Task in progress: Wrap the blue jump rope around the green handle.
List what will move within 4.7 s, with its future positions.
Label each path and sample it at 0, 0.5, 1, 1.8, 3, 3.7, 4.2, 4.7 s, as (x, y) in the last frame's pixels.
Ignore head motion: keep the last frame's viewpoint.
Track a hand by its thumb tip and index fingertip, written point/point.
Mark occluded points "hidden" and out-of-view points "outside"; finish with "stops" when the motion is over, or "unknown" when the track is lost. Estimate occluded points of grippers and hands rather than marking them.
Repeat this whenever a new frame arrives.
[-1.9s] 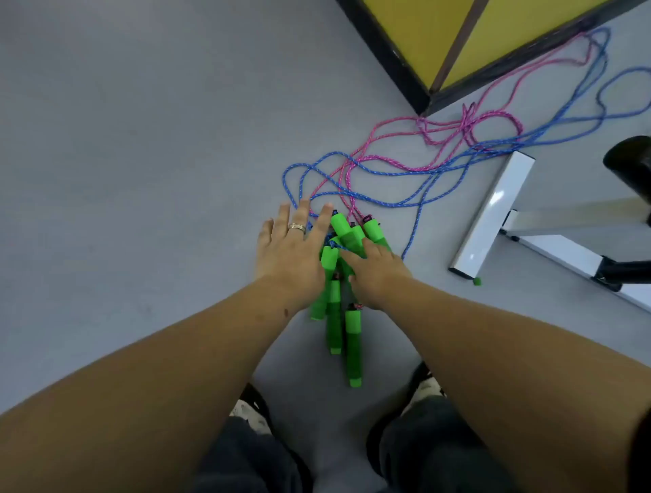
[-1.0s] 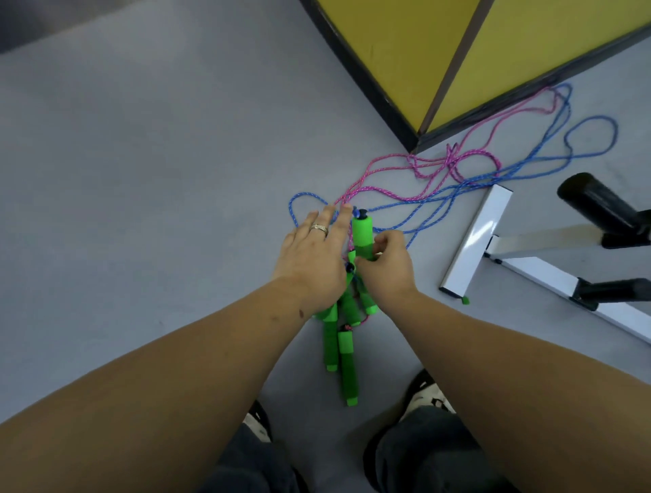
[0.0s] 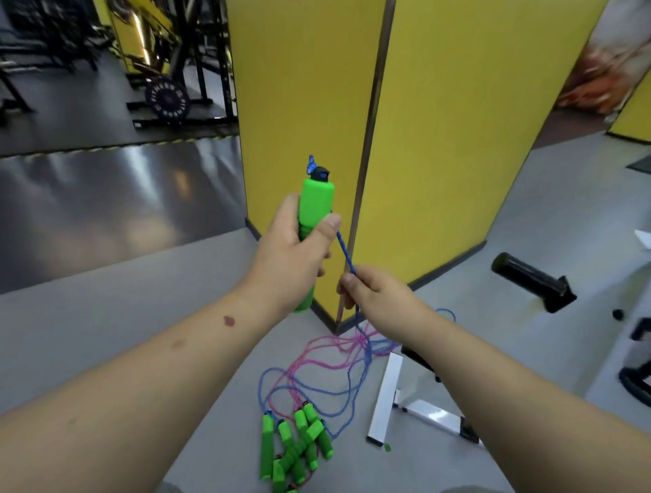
blue jump rope with green handles: (313, 236) (318, 198) (339, 201) (323, 173) (342, 161) (292, 120) (336, 175) (307, 169)
left hand: (335, 219)/(324, 220) (343, 179)/(323, 185) (363, 184)/(355, 180) (346, 133)/(335, 140) (376, 123)/(362, 123) (324, 54)/(298, 47) (384, 153)/(365, 129) (360, 102)/(337, 115)
right hand: (343, 271)/(342, 292) (380, 217)/(378, 209) (381, 162)/(363, 151) (373, 159)/(348, 183) (404, 112)/(388, 127) (337, 197)/(349, 149) (391, 56)/(370, 69) (342, 178)/(340, 200)

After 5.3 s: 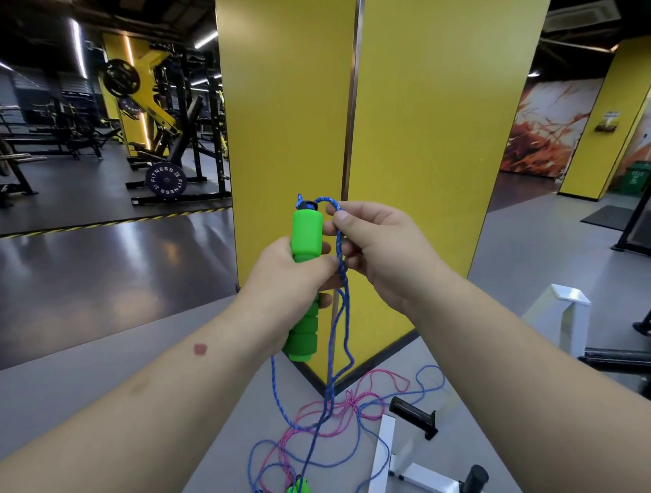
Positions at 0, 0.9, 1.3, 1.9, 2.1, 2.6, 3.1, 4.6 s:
blue jump rope with green handles: (306, 274) (309, 294) (288, 260) (288, 256) (310, 287) (315, 276) (301, 252) (280, 244)
left hand: (336, 256)/(330, 248) (336, 260)/(323, 259) (318, 227)/(309, 229) (320, 223)/(306, 221) (341, 254)/(326, 248) (346, 246)/(328, 243) (335, 224)/(309, 220) (316, 212)/(289, 205)
right hand: (339, 218)/(326, 213) (342, 245)/(338, 255) (328, 273)/(317, 287) (330, 267)/(320, 279) (352, 224)/(340, 229) (355, 243)/(339, 245) (336, 265)/(324, 273) (324, 254)/(313, 263)

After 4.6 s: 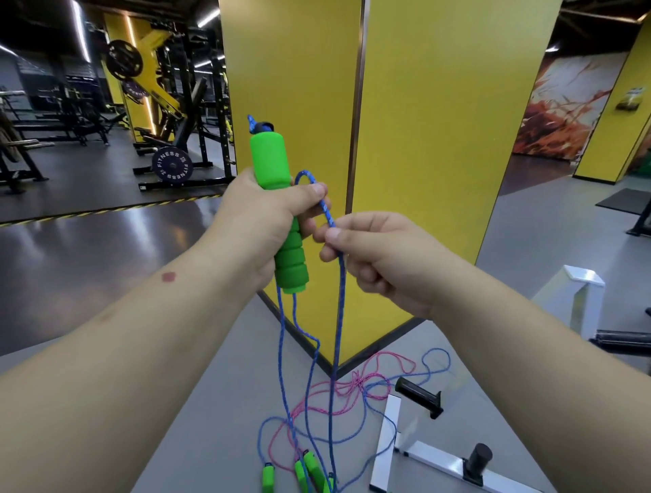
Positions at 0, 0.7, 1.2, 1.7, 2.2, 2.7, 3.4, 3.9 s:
blue jump rope with green handles: (285, 219) (276, 214) (270, 197) (289, 205) (295, 230) (279, 218) (293, 218) (312, 249)
left hand: (322, 186)/(294, 179) (314, 178)/(289, 174) (307, 163)/(285, 156) (332, 172)/(309, 169) (335, 198)/(306, 191) (314, 181)/(302, 181) (337, 180)/(312, 174) (361, 227)/(335, 212)
right hand: (331, 229)/(319, 239) (335, 225)/(324, 234) (327, 221)/(313, 237) (340, 204)/(327, 219) (342, 177)/(329, 200) (320, 212)/(321, 224) (339, 205)/(323, 227) (357, 175)/(351, 185)

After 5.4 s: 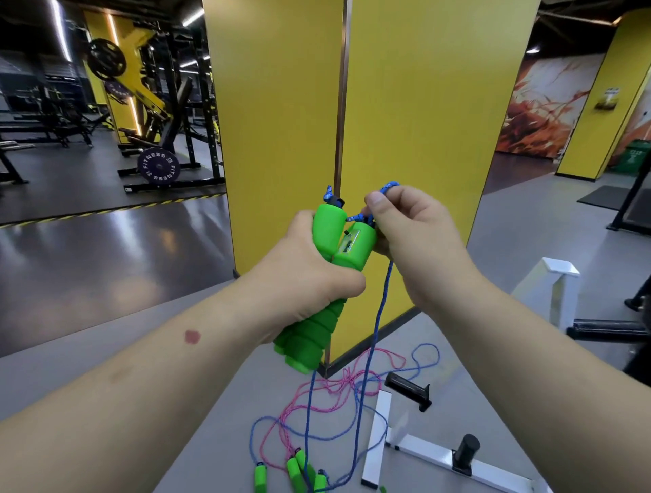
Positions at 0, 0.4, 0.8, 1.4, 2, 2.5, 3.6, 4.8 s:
blue jump rope with green handles: (328, 280) (338, 313) (316, 343) (313, 372) (310, 374) (295, 372) (310, 391) (308, 360)
left hand: (357, 283)/(344, 235) (364, 321)/(349, 272) (328, 358)/(321, 312) (315, 395)/(320, 349) (316, 395)/(300, 371) (298, 394)/(288, 368) (301, 409)/(317, 392) (308, 391)/(319, 362)
right hand: (371, 193)/(369, 216) (368, 236)/(367, 248) (346, 281)/(347, 298) (312, 333)/(315, 345) (329, 324)/(332, 348) (310, 367)/(330, 376) (320, 363)/(327, 357) (319, 329)/(319, 344)

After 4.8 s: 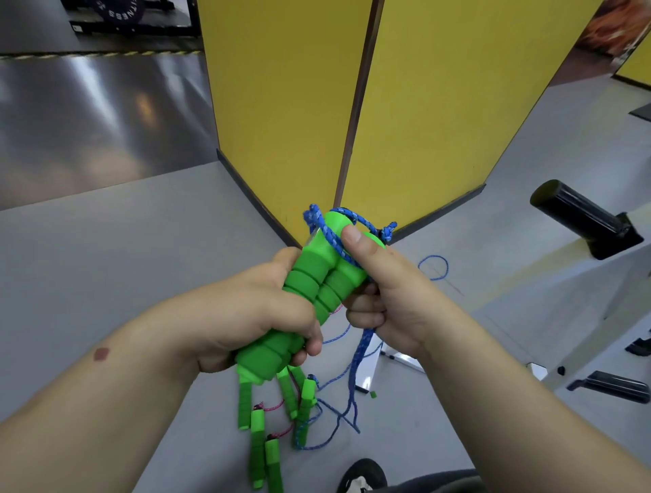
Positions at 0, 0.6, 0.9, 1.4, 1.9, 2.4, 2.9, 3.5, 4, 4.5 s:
blue jump rope with green handles: (315, 285) (331, 272) (318, 234) (327, 305) (326, 247) (335, 286) (317, 221) (328, 212) (360, 308) (312, 217)
left hand: (315, 343)/(332, 285) (351, 328)/(358, 278) (315, 277)/(331, 253) (298, 330)/(320, 311) (310, 282)/(296, 238) (310, 294)/(329, 250) (295, 240)/(288, 207) (318, 244)/(295, 193) (334, 320)/(341, 266) (293, 228)/(284, 201)
right hand: (343, 233)/(336, 256) (361, 215)/(353, 244) (396, 196)/(352, 223) (348, 273)/(361, 273) (354, 263)/(368, 272) (359, 256)/(369, 260) (334, 268)/(344, 287) (336, 261)/(339, 288) (368, 263)/(375, 250) (341, 270)/(335, 282)

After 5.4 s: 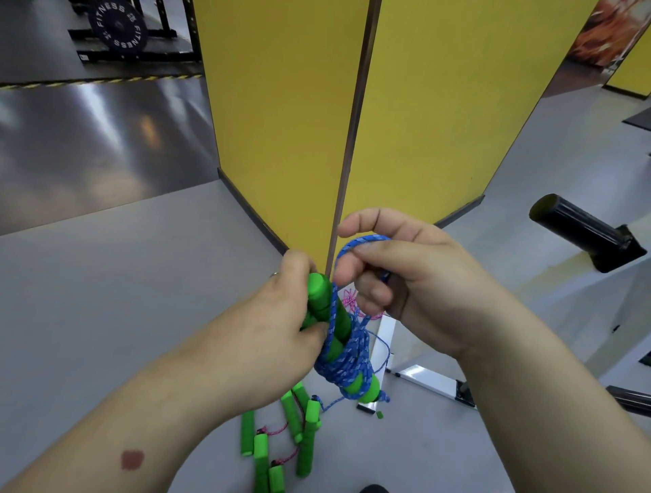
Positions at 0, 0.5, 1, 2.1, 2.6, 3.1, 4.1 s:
blue jump rope with green handles: (341, 341) (326, 341) (302, 340) (283, 320) (318, 293) (396, 268) (518, 260)
left hand: (325, 315)/(326, 278) (326, 315)/(359, 269) (297, 272)/(315, 260) (312, 243)/(313, 211) (356, 218)/(380, 205) (448, 216)/(436, 216) (554, 208)/(535, 210)
right hand: (352, 249)/(338, 238) (365, 241)/(362, 232) (349, 254)/(341, 243) (346, 260)/(327, 266) (429, 262)/(405, 273) (510, 233)/(463, 244) (571, 193)/(542, 195)

